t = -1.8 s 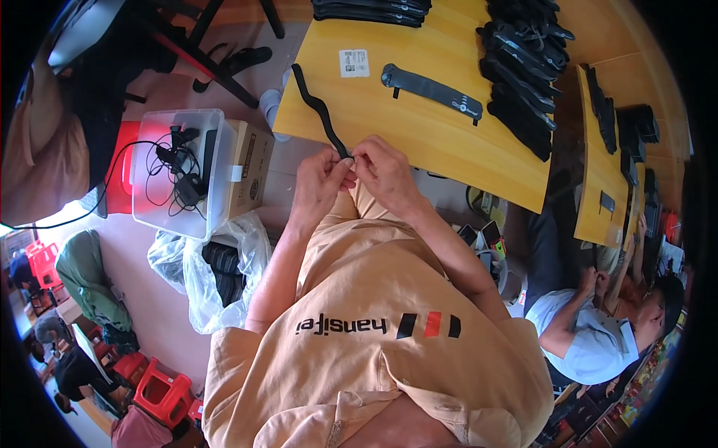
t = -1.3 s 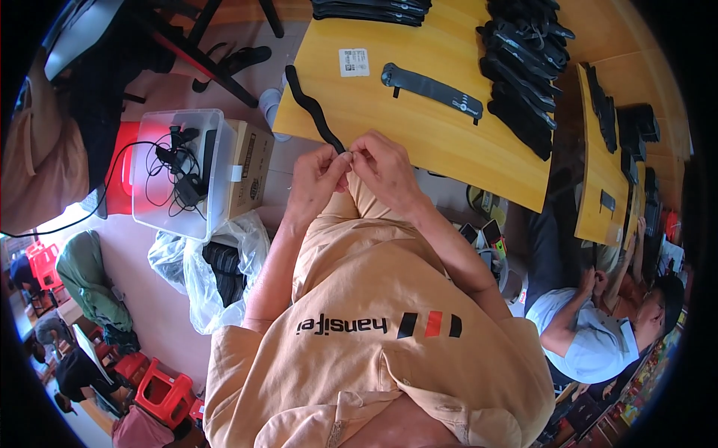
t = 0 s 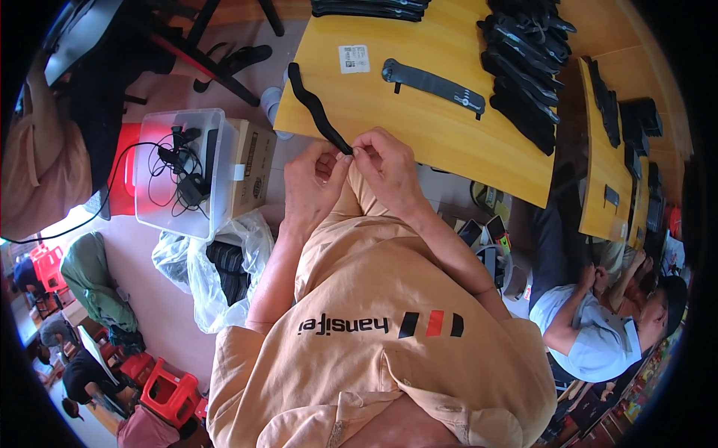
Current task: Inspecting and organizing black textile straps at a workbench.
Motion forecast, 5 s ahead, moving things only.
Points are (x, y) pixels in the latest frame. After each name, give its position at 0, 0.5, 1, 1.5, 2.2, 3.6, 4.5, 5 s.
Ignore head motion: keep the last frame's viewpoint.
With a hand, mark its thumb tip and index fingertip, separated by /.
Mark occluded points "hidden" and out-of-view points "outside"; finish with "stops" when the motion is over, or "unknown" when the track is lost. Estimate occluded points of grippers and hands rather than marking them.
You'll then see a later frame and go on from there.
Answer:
wavy black strap bundle: (315, 108) (326, 104) (332, 104) (335, 104) (329, 90) (386, 120) (386, 155) (378, 147)
left hand: (349, 156)/(338, 154) (343, 161)/(345, 161) (341, 161)/(345, 164) (343, 157)/(344, 167) (345, 139)/(336, 157) (381, 175)/(356, 213) (363, 174)/(347, 215) (354, 194)/(369, 187)
right hand: (356, 151)/(358, 146) (353, 159)/(355, 152) (350, 170)/(352, 159) (353, 161)/(356, 151) (356, 142)/(357, 139) (387, 191)/(395, 195) (385, 173)/(396, 199) (367, 185)/(382, 210)

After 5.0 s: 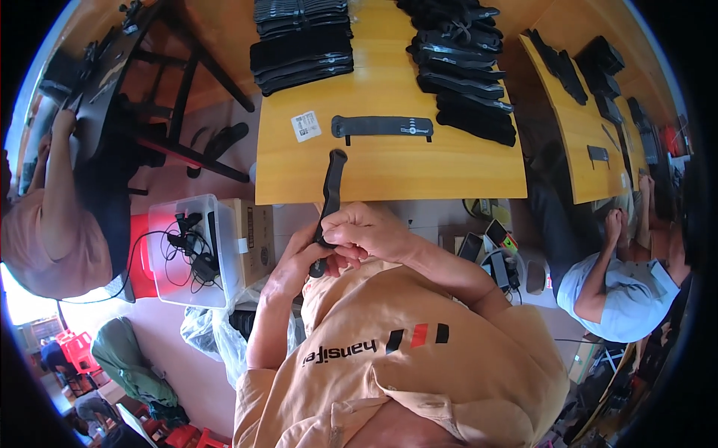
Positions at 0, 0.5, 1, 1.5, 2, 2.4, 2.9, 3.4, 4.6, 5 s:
wavy black strap bundle: (331, 202) (361, 257) (282, 166) (297, 152) (290, 153) stops
black strap with white logo: hidden (468, 168) (520, 144) (502, 150) (471, 174) (388, 190) (373, 180) (377, 133) (377, 144) (414, 161)
left hand: (328, 244)/(341, 235) (324, 300)/(330, 301) (288, 184)/(298, 190) (306, 171)/(292, 167) (299, 169)/(276, 162) (386, 203)/(383, 208) (338, 187)/(339, 183) (333, 135)/(331, 136) (360, 157)/(354, 153) (407, 199)/(404, 193)
right hand: (331, 235)/(349, 252) (538, 123)/(529, 121) (571, 151)/(561, 151) (537, 160)/(533, 150) (493, 174)/(490, 163) (418, 182)/(414, 173) (428, 171)/(427, 169) (436, 140)/(436, 140) (379, 138)/(380, 129) (381, 141)/(381, 130)

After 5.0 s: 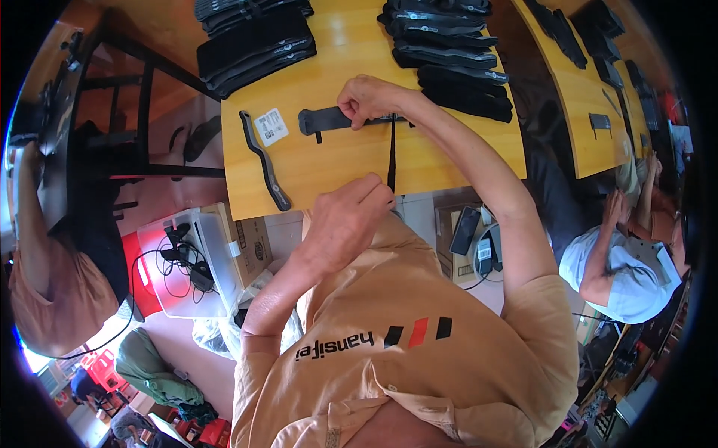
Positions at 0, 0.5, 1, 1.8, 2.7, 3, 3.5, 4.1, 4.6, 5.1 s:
black strap with white logo: (392, 162) (466, 260) (391, 209) (370, 220) (362, 128) stops
left hand: (387, 206)/(383, 202) (433, 260)/(441, 249) (362, 215)/(361, 212) (347, 218)/(348, 213) (309, 133)/(306, 135) (306, 132)/(302, 133) stops
right hand: (358, 128)/(356, 117) (356, 126)/(356, 117) (402, 93)/(391, 94) (389, 219)/(374, 202) (413, 126)/(412, 122) (410, 122)/(411, 120) (413, 123)/(412, 122) (416, 121)/(418, 116) stops

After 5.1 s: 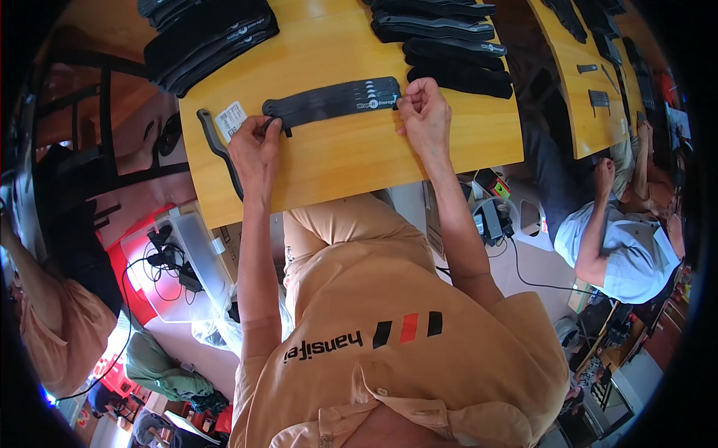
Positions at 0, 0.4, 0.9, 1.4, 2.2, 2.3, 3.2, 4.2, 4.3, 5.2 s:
wavy black strap bundle: (224, 156) (224, 156) (224, 156) (224, 156) (224, 156) (224, 156) (224, 156) (224, 156) (224, 156) (212, 194)
left hand: (275, 120)/(268, 122) (276, 120)/(268, 123) (275, 119)/(267, 121) (274, 118)/(267, 121) (276, 115)/(266, 119) (277, 114)/(266, 118) (275, 115)/(262, 116) (358, 143)/(339, 99) (353, 142)/(328, 101) (235, 206)/(236, 205)
right hand: (403, 100)/(407, 94) (400, 98)/(406, 93) (401, 97)/(405, 93) (402, 97)/(404, 93) (401, 95)/(404, 94) (402, 94)/(405, 93) (400, 94)/(403, 91) (379, 123)/(377, 94) (378, 125)/(376, 95) (343, 186)/(332, 183)

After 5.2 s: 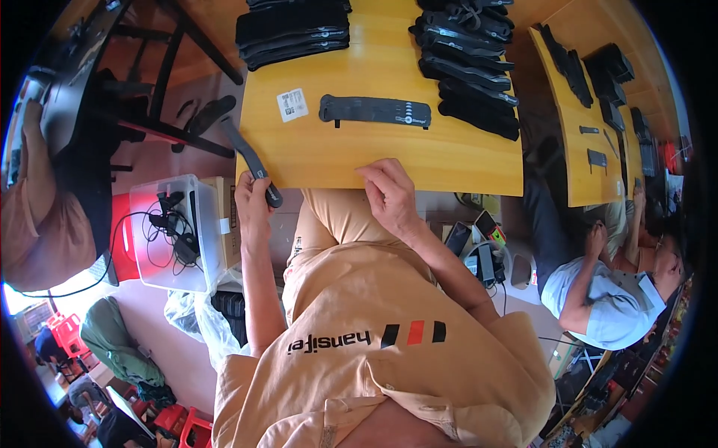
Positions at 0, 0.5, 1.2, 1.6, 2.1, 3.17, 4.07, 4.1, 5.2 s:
wavy black strap bundle: (250, 159) (290, 162) (293, 153) (300, 146) (300, 146) (295, 142) (291, 144) (291, 145) (289, 153)
left hand: (268, 176)/(268, 177) (318, 181)/(315, 168) (324, 187)/(325, 171) (333, 187)/(330, 171) (336, 188)/(332, 171) (343, 196)/(337, 173) (339, 198)/(334, 172) (339, 198)/(334, 172) (325, 199)/(323, 212)
right hand: (370, 179)/(364, 172) (338, 214)/(333, 191) (353, 201)/(348, 190) (355, 201)/(351, 193) (359, 199)/(353, 194) (352, 195)/(351, 189) (349, 195)/(347, 191) (348, 195)/(346, 191) (337, 200)/(334, 195)

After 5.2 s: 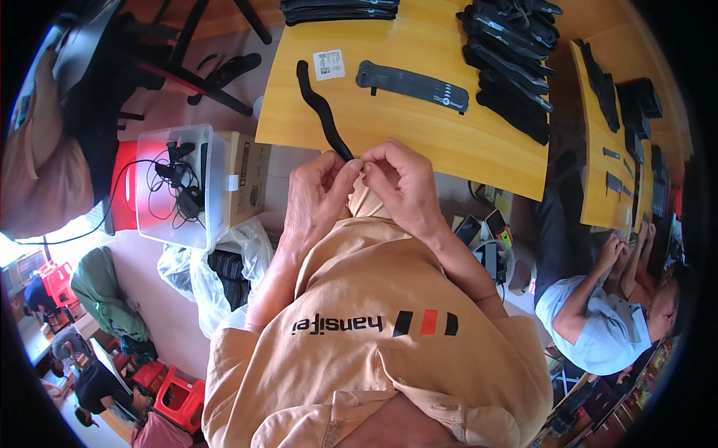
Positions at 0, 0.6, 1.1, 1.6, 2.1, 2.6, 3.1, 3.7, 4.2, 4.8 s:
wavy black strap bundle: (323, 111) (308, 114) (308, 119) (289, 118) (300, 113) (308, 131) (314, 125) (320, 124) (326, 122) (322, 135)
left hand: (355, 164)/(349, 178) (324, 163)/(333, 181) (327, 163)/(330, 184) (326, 161)/(326, 180) (330, 168)/(323, 180) (325, 171)/(317, 191) (306, 181)/(299, 189) (300, 193)/(296, 195) (297, 194)/(294, 196) (295, 192)/(308, 199)
right hand: (368, 167)/(366, 161) (346, 159)/(343, 159) (346, 166)/(341, 158) (343, 162)/(340, 155) (346, 174)/(350, 171) (336, 180)/(343, 185) (321, 185)/(327, 185) (317, 188)/(322, 188) (305, 198)/(310, 194) (317, 189)/(325, 187)

